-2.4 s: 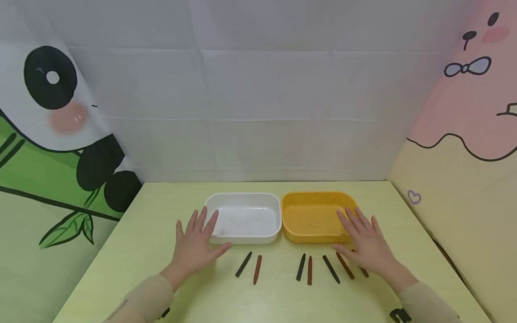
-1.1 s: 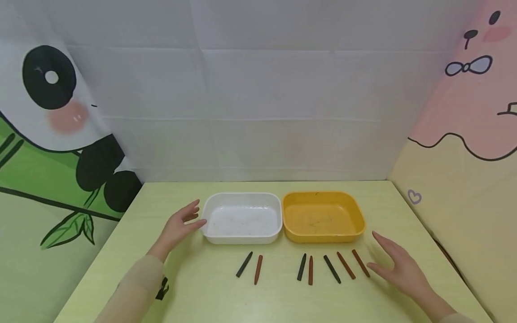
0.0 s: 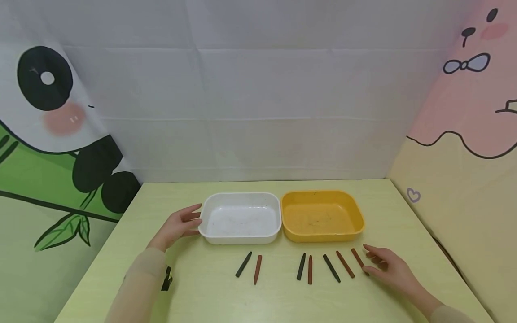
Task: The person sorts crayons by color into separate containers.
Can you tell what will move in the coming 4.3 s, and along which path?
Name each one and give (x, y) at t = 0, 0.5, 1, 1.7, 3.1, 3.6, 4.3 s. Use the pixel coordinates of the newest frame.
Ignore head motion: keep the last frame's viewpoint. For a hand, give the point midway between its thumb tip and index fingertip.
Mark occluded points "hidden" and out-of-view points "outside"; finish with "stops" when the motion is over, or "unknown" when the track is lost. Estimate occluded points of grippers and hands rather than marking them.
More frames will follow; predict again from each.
brown crayon: (359, 261) (359, 261) (359, 260) (362, 257) (311, 227) (289, 222) (261, 209)
right hand: (356, 256) (351, 258) (351, 257) (355, 257) (302, 228) (280, 222) (252, 210)

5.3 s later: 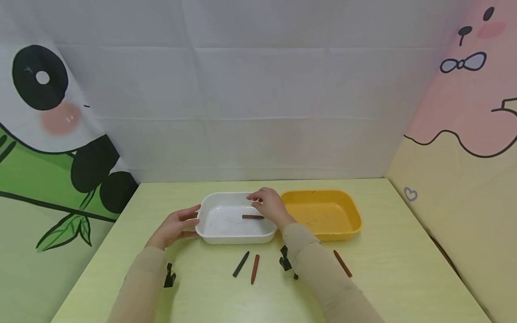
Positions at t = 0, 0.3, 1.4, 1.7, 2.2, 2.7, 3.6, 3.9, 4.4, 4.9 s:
right hand: (243, 201) (244, 204) (285, 224) (304, 228) (326, 241) (334, 250) (332, 258) (330, 260) (334, 261) (335, 256)

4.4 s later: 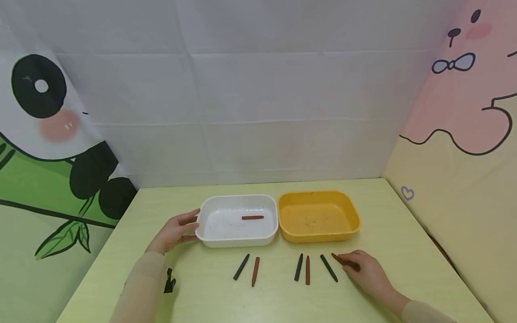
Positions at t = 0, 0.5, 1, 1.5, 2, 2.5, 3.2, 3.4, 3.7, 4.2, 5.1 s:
brown crayon: (343, 261) (345, 257) (334, 252) (302, 243) (280, 236) (262, 227) (254, 215) (253, 213) (251, 213) (251, 231) (251, 231)
right hand: (333, 261) (335, 256) (324, 251) (293, 243) (270, 236) (252, 226) (244, 214) (243, 213) (243, 213) (242, 213) (241, 249)

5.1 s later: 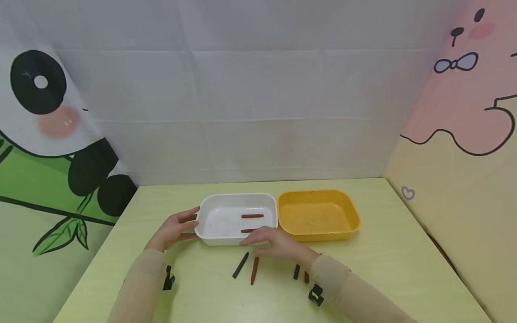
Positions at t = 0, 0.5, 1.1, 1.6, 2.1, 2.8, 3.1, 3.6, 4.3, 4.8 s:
brown crayon: (254, 270) (254, 270) (254, 270) (255, 273) (251, 278) (244, 257) (246, 243) (250, 227) (249, 211) (250, 211)
right hand: (240, 248) (244, 266) (244, 271) (244, 274) (241, 277) (235, 256) (237, 243) (240, 227) (240, 212) (241, 211)

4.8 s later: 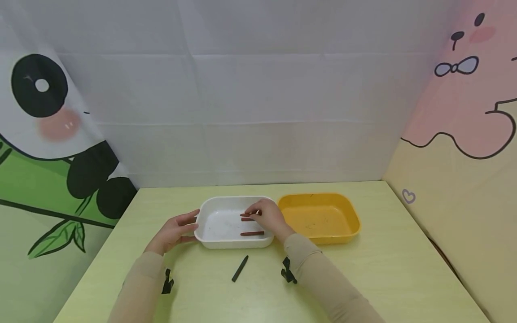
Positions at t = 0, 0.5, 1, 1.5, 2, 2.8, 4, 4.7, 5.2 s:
brown crayon: (250, 214) (253, 228) stops
brown crayon: (315, 272) (315, 272) (315, 272) (315, 272) (315, 272) (315, 272) (313, 274) (310, 268) (297, 253)
right hand: (241, 214) (243, 212) (252, 221) (269, 230) (285, 248) (299, 271) (300, 279) (297, 270) (285, 255)

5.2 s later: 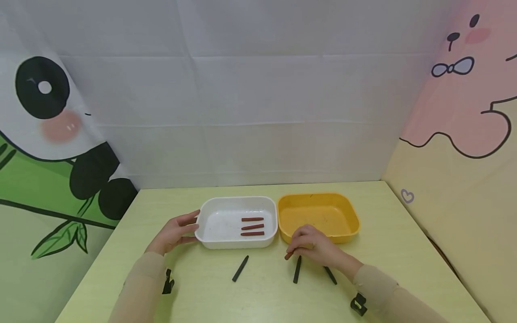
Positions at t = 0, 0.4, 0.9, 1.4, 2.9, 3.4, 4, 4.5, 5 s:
brown crayon: (293, 252) (282, 233) (271, 222) (261, 215) (250, 211) (252, 225) stops
right hand: (284, 252) (271, 235) (260, 223) (249, 215) (239, 211) (242, 208) (246, 207) (263, 211) (290, 209)

